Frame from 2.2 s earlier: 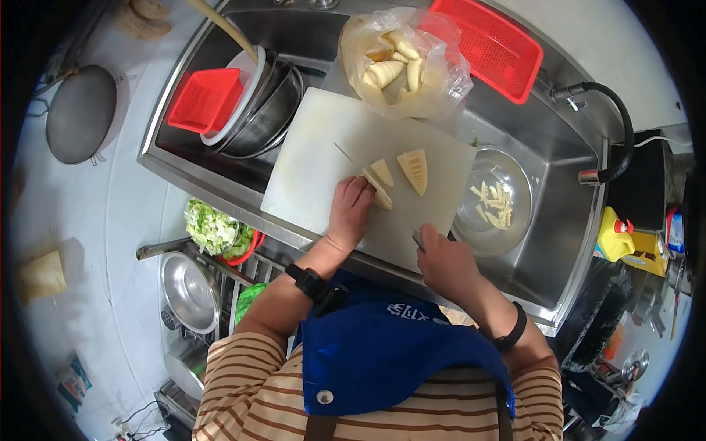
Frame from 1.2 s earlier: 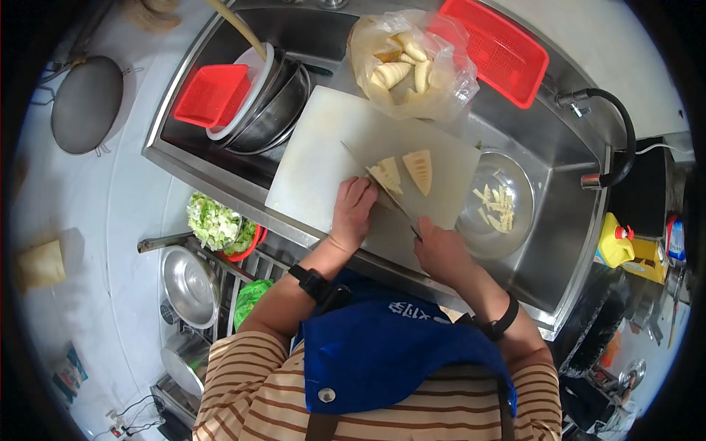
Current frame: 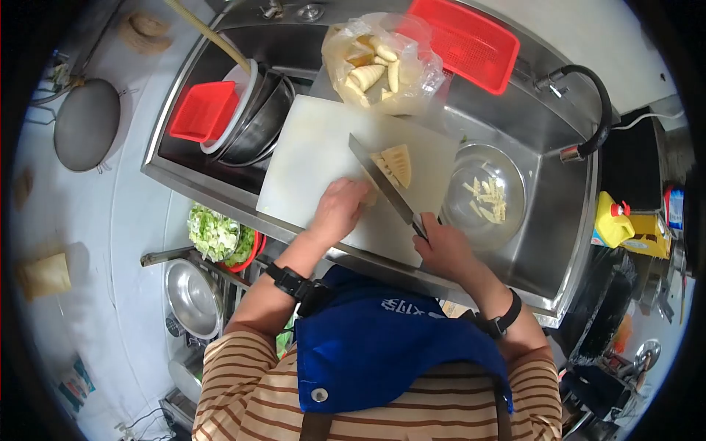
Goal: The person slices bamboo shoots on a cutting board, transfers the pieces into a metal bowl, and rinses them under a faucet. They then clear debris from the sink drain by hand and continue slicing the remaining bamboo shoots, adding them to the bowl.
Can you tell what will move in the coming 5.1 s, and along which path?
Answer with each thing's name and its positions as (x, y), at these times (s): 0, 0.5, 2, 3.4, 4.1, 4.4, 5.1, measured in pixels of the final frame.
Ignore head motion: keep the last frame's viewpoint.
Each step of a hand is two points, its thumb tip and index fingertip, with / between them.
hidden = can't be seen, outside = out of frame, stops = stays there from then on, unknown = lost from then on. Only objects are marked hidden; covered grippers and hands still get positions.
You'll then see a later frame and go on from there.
kitchen cleaver: (386, 185) (371, 205) (363, 205) (354, 217) (358, 193) (358, 189) (356, 186)
bamboo shoot half, partly sliced: (364, 192) (352, 198) (345, 194) hidden hidden hidden hidden
ridged bamboo shoot half: (398, 163) (398, 163) (398, 163) (292, 152) (343, 184) stops
pile of bamboo shoot slices: (385, 169) (377, 178) (377, 178) (373, 184) (359, 179) stops
left hand: (358, 206)/(367, 191) (347, 213)/(355, 201) (343, 212)/(352, 199) (293, 156)/(285, 150) (347, 205)/(350, 191) stops
right hand: (419, 239)/(428, 227) (403, 253)/(410, 240) (403, 255)/(412, 242) (397, 263)/(404, 248) (393, 243)/(400, 233) (394, 239)/(399, 230) (390, 236)/(396, 223)

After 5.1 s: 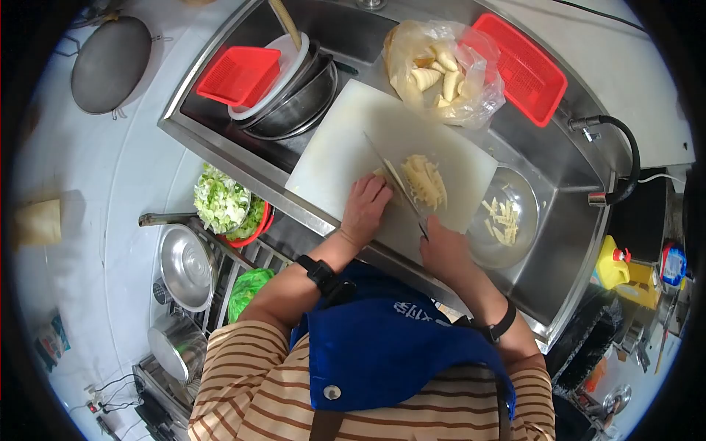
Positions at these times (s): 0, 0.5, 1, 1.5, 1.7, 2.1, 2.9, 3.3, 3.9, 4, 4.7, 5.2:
kitchen cleaver: (399, 185) (392, 188) (390, 186) (394, 184) (387, 187) (385, 187) (388, 190) (435, 186) (384, 179) (404, 181) (504, 232) (469, 252)
round metal bowl: (496, 217) (496, 217) (496, 217) (496, 217) (496, 217) (496, 217) (496, 217) (496, 217) (496, 217) (496, 217) (496, 217) (481, 221)
pile of bamboo shoot slices: (425, 182) (425, 182) (425, 182) (425, 182) (425, 182) (425, 182) (425, 182) (425, 182) (422, 183) (429, 183) (516, 229) (488, 223)
left hand: (385, 201)/(390, 190) (384, 202)/(389, 191) (378, 201)/(386, 188) (378, 199)/(384, 186) (378, 200)/(384, 187) (373, 199)/(380, 185) (370, 198)/(379, 185) (385, 189)/(387, 171) (318, 164)/(305, 147) stops
right hand: (423, 241)/(432, 230) (424, 238)/(430, 231) (424, 235)/(429, 225) (427, 234)/(431, 224) (425, 237)/(428, 226) (422, 235)/(427, 225) (427, 234)/(431, 224) (452, 245)/(461, 233) (389, 240)/(398, 230) (401, 239)/(410, 230) (503, 265)/(501, 262) (491, 279)/(488, 273)

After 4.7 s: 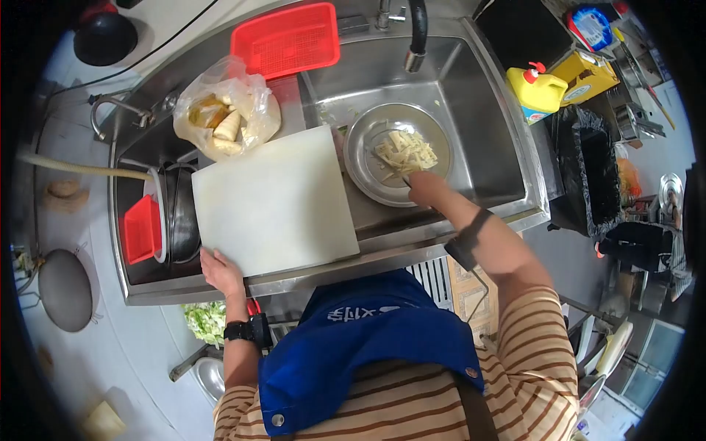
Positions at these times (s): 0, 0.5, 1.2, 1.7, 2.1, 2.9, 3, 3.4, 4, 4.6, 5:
kitchen cleaver: (392, 168) (377, 210) (391, 179) (493, 102) (436, 40) (421, 176) (418, 174) (326, 172) (289, 224) (288, 227) (305, 193)
round metal bowl: (397, 154) (383, 171) stops
pile of bamboo shoot slices: (404, 153) (384, 169) stops
peeled bamboo shoot: hidden hidden hidden hidden hidden (237, 127) (234, 123) (251, 211) (255, 230) (259, 230) (263, 220)
ridged bamboo shoot half: hidden hidden hidden hidden hidden hidden hidden hidden hidden (259, 222) (273, 176)
left hand: (215, 250)/(201, 247) (214, 251)/(201, 249) (423, 219)/(425, 185) (393, 170)/(394, 148) (220, 131)/(218, 126) (237, 127)/(231, 119) (238, 125)/(235, 120) (245, 226)/(242, 199) (257, 244)/(249, 236) (258, 240)/(248, 231) (268, 224)/(250, 206)
right hand: (416, 193)/(415, 192) (419, 213)/(414, 210) (451, 201)/(447, 193) (508, 120)/(501, 102) (474, 63)/(459, 44) (475, 220)/(469, 194) (467, 221)/(461, 194) (383, 213)/(384, 193) (338, 240)/(342, 226) (332, 230)/(337, 216) (351, 224)/(353, 203)

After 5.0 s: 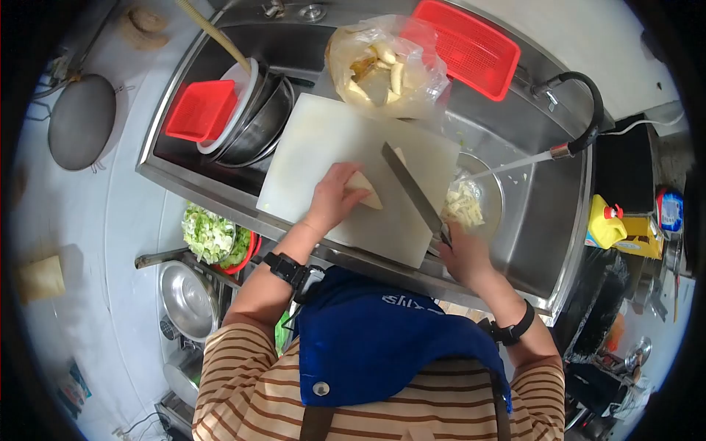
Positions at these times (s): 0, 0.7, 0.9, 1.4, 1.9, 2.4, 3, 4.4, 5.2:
kitchen cleaver: (415, 192) (370, 195) (373, 195) (367, 195) (370, 195) (376, 191) (368, 195) (385, 197) (364, 211)
peeled bamboo shoot: (363, 190) (358, 198) (362, 197) (359, 196) (362, 196) (365, 198) (360, 196) (365, 204) (353, 207)
pile of bamboo shoot slices: hidden hidden hidden (367, 181) (367, 181) (367, 181) (367, 181) (390, 181) (383, 181)
left hand: (365, 196)/(360, 168) (359, 204)/(364, 187) (357, 206)/(363, 187) (358, 203)/(362, 187) (359, 204)/(362, 188) (356, 205)/(361, 189) (356, 205)/(360, 188) (353, 211)/(362, 202) (354, 229)/(363, 213)
right hand: (439, 244)/(449, 228) (416, 250)/(418, 233) (415, 243)/(420, 237) (417, 247)/(418, 237) (414, 241)/(416, 233) (412, 239)/(417, 230) (403, 243)/(411, 232) (419, 249)/(428, 239) (408, 252)/(411, 244)

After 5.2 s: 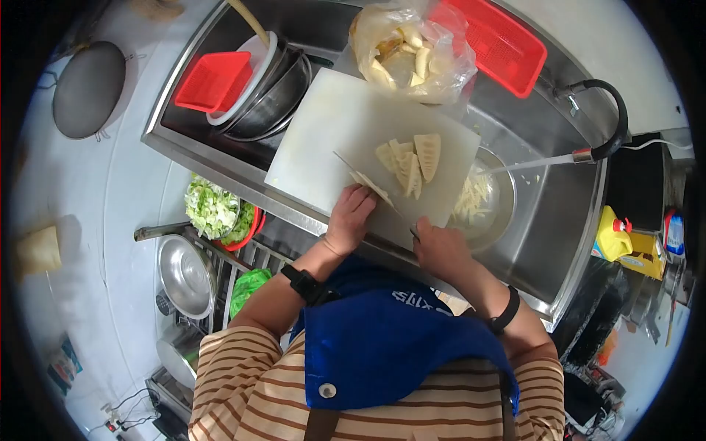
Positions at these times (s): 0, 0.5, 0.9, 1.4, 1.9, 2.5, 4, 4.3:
kitchen cleaver: (378, 195) (381, 190) (379, 187) (451, 179) (474, 190) (393, 171) (410, 186) (407, 184)
ridged bamboo shoot half: (428, 154) (428, 154) (428, 154) (428, 154) (423, 134) (317, 130) (405, 179) (403, 177)
pile of bamboo shoot slices: (400, 164) (400, 164) (400, 164) (400, 164) (400, 164) (405, 169) (477, 199) (477, 199)
left hand: (367, 212)/(378, 196) (365, 210)/(374, 196) (365, 210)/(374, 196) (379, 161)/(380, 146) (420, 141)/(415, 118) (309, 135)/(295, 127) (402, 206)/(413, 195) (401, 205)/(410, 194)
right hand: (421, 242)/(425, 233) (416, 242)/(424, 233) (409, 241)/(420, 232) (459, 246)/(471, 240) (470, 257)/(481, 253) (396, 232)/(406, 227) (429, 249)/(438, 241) (428, 248)/(438, 241)

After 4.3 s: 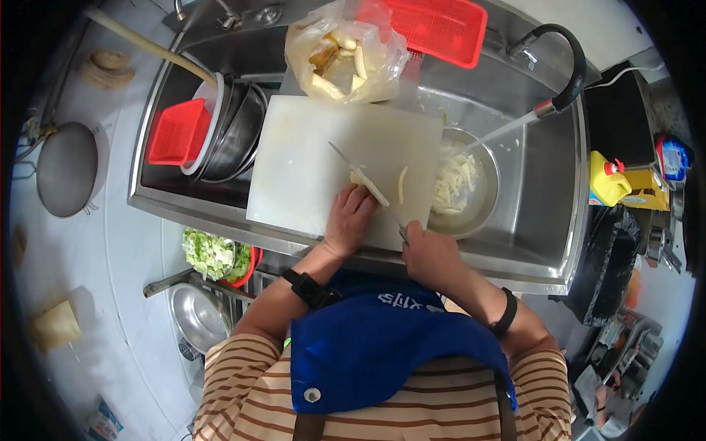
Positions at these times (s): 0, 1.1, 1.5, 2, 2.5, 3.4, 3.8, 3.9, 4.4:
kitchen cleaver: (371, 189) (368, 191) (366, 192) (361, 190) (357, 194) (504, 201) (490, 204) (495, 207) (547, 212)
small pile of bamboo shoot slices: hidden (378, 182) (378, 182) (378, 182) (381, 184) (491, 199) (477, 202) (479, 194) (457, 180)
left hand: (371, 210)/(376, 197) (359, 212)/(367, 201) (356, 215)/(366, 202) (356, 217)/(365, 204) (347, 215)/(351, 203) (496, 221)/(494, 191) (506, 254)/(511, 222) (508, 248)/(510, 215) (473, 183)/(472, 168)
right hand: (407, 246)/(415, 237) (398, 246)/(408, 235) (393, 248)/(404, 236) (389, 246)/(400, 237) (386, 249)/(397, 238) (500, 238)/(495, 238) (516, 247)/(518, 238) (524, 246)/(525, 238) (571, 231)/(570, 222)

